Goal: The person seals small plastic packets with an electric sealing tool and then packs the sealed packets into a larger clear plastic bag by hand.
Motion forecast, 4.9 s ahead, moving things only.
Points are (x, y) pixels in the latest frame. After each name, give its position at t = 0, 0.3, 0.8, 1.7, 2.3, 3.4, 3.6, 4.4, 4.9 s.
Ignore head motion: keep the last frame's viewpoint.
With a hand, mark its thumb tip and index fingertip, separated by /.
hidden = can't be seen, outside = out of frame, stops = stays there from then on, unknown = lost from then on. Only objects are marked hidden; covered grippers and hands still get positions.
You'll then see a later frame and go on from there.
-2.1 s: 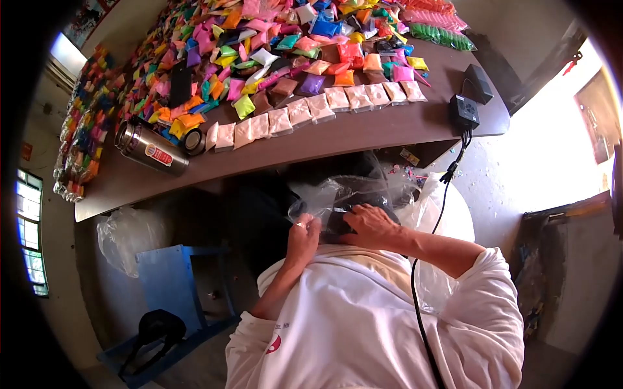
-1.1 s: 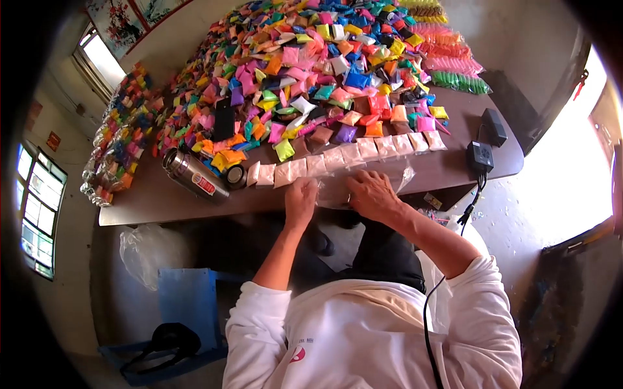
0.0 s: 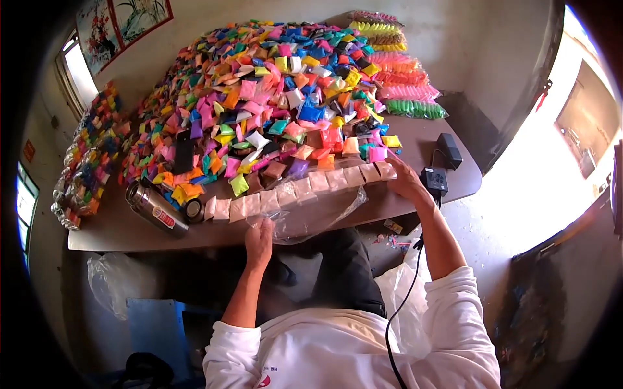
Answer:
pair of peach packets: (379, 171) (375, 172) (369, 172) (326, 208) (284, 231) (282, 232) (283, 233) (288, 230) (289, 231)
left hand: (267, 218)/(271, 225) (267, 219)/(271, 227) (269, 219)/(271, 229) (270, 221)/(273, 230) (269, 217)/(275, 226) (268, 215)/(274, 221) (276, 215)/(274, 227) (279, 220)/(276, 230) (280, 222)/(277, 231)
right hand: (392, 180)/(386, 159) (393, 168)/(391, 160) (375, 182)/(370, 162) (338, 206)/(339, 202) (283, 230)/(289, 219) (284, 241)/(284, 224) (286, 240)/(286, 224) (365, 180)/(356, 173) (371, 179)/(362, 171)

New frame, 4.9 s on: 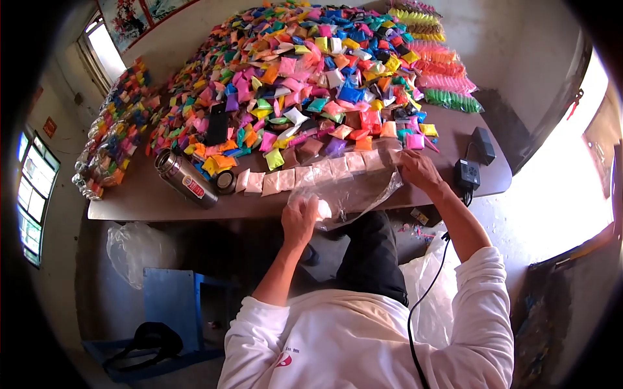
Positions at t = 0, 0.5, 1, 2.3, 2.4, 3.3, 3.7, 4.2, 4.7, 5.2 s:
pair of peach packets: (382, 158) (374, 159) (377, 158) (334, 205) stops
right hand: (408, 164)/(399, 156) (380, 170)/(373, 155) (386, 165)/(378, 151) (339, 200)/(346, 199) (336, 203)/(343, 200) (333, 217)/(334, 186) (350, 190)/(352, 182) (366, 110)/(366, 111) (356, 172)/(342, 154) (343, 165)/(329, 146)

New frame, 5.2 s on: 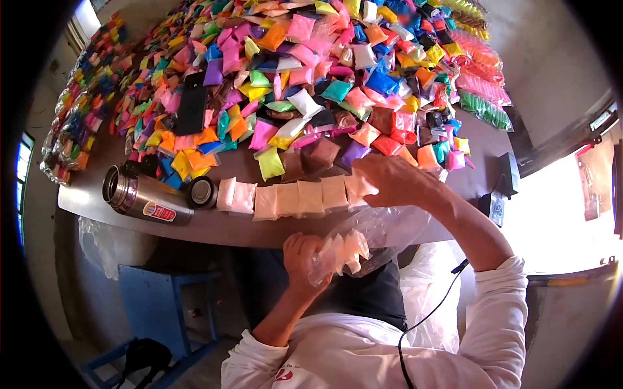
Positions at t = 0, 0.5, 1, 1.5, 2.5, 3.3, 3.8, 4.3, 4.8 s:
clear plastic bag: (370, 236) (371, 236) (372, 224) (373, 216) (367, 222) (363, 224) (365, 224) (366, 223) (371, 226)
pair of peach packets: (359, 188) (375, 157) (405, 238) (378, 227) (377, 231) (372, 234) (381, 230) stops
left hand: (336, 254)/(322, 247) (334, 256)/(320, 247) (330, 244)/(325, 244) (334, 226)/(327, 233) (330, 226)/(326, 234) (331, 229)/(327, 226) (331, 230)/(326, 228) (332, 231)/(326, 238) (330, 231)/(323, 242)
right hand: (369, 193)/(355, 163) (380, 173)/(371, 139) (404, 247)/(402, 226) (382, 225)/(380, 218) (371, 251)/(380, 210) (368, 251)/(366, 211) (377, 258)/(378, 208) (402, 243)/(401, 210) (338, 177)/(334, 166)

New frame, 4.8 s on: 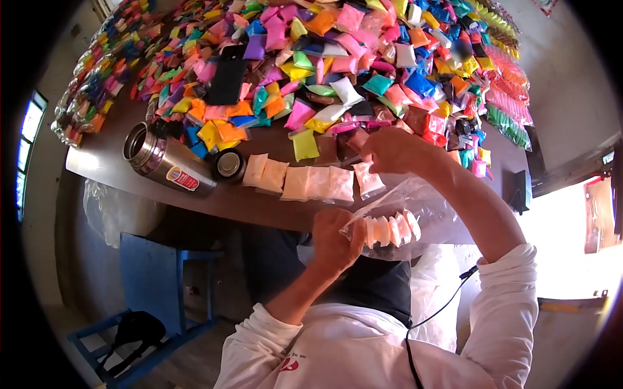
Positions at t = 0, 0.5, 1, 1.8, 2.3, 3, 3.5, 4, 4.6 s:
clear plastic bag: (401, 219) (396, 225) (392, 232) (406, 221) (407, 221) (391, 235) (387, 236) (382, 242) (404, 222)
pair of peach packets: (354, 181) (355, 180) (337, 183) (420, 221) (419, 222) hidden hidden hidden hidden
pair of peach packets: (307, 183) (307, 183) (307, 183) (307, 183) (307, 183) (301, 184) (314, 187) (296, 185) (456, 218)
left hand: (361, 219)/(352, 229) (364, 228)/(353, 226) (362, 226)/(356, 223) (361, 223)/(356, 223) (361, 223)/(356, 222) (362, 224)/(353, 228) (365, 230)/(356, 226) (363, 228)/(358, 217) (362, 229)/(354, 227)
right hand: (372, 168)/(369, 156) (380, 189)/(377, 164) (347, 202)/(347, 178) (423, 231)/(429, 228) (435, 218)/(438, 224) (315, 186)/(316, 171) (337, 203)/(343, 184) (299, 201)/(308, 185) (456, 231)/(450, 209)

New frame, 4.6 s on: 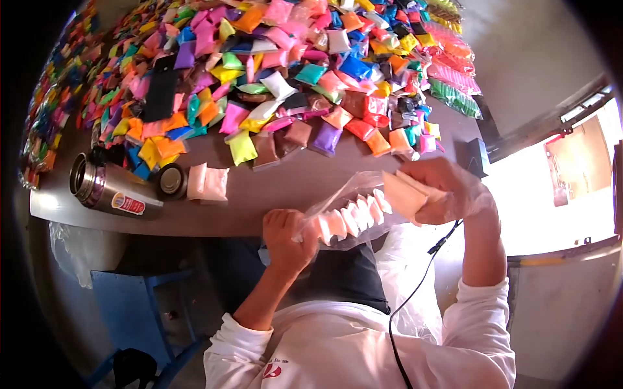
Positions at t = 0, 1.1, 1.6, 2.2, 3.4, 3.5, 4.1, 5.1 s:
clear plastic bag: (354, 209) (359, 208) (361, 208) (336, 234) (368, 205) (368, 205) (366, 204) (403, 196)
pair of peach packets: (409, 196) (391, 196) (393, 196) hidden hidden hidden hidden hidden
peach packet: (215, 184) (215, 184) (215, 184) (211, 185) (430, 200) (426, 194) (405, 187) (407, 193)
left hand: (312, 223)/(304, 223) (312, 222)/(304, 220) (311, 224)/(305, 220) (316, 219)/(310, 207) (313, 223)/(306, 224) stops
right hand: (409, 210)/(399, 188) (402, 190)/(412, 196) (452, 165)/(440, 173) (223, 196)/(228, 186) (439, 206)/(440, 189) (435, 203)/(437, 188) (416, 194)/(419, 187) (316, 230)/(317, 230)

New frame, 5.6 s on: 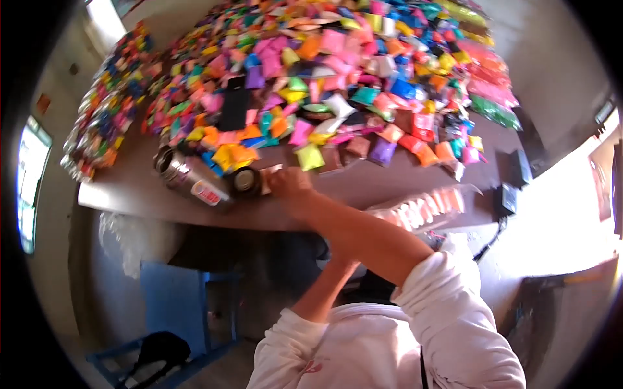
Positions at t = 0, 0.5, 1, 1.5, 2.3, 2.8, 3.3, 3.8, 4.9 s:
clear plastic bag: (419, 209) (419, 208) (417, 207) (410, 209) (412, 208) (413, 207) (401, 197) (400, 192) (393, 193)
peach packet: (272, 178) (350, 255) (439, 215) (439, 204) (423, 207) (428, 207) hidden hidden hidden
left hand: (377, 231)/(375, 223) (366, 225)/(363, 222) (370, 219)/(364, 221) (366, 219)/(364, 217) (368, 217)/(364, 218) (366, 215)/(363, 214) (355, 192)/(353, 208) (348, 177)/(346, 194) (343, 184)/(341, 193)
right hand: (275, 187)/(272, 179) (375, 250)/(356, 237) (447, 218)/(442, 212) (451, 195)/(443, 199) (431, 211)/(433, 206) (472, 210)/(472, 187) (451, 202)/(453, 194) (450, 200)/(449, 190) (419, 203)/(421, 169)

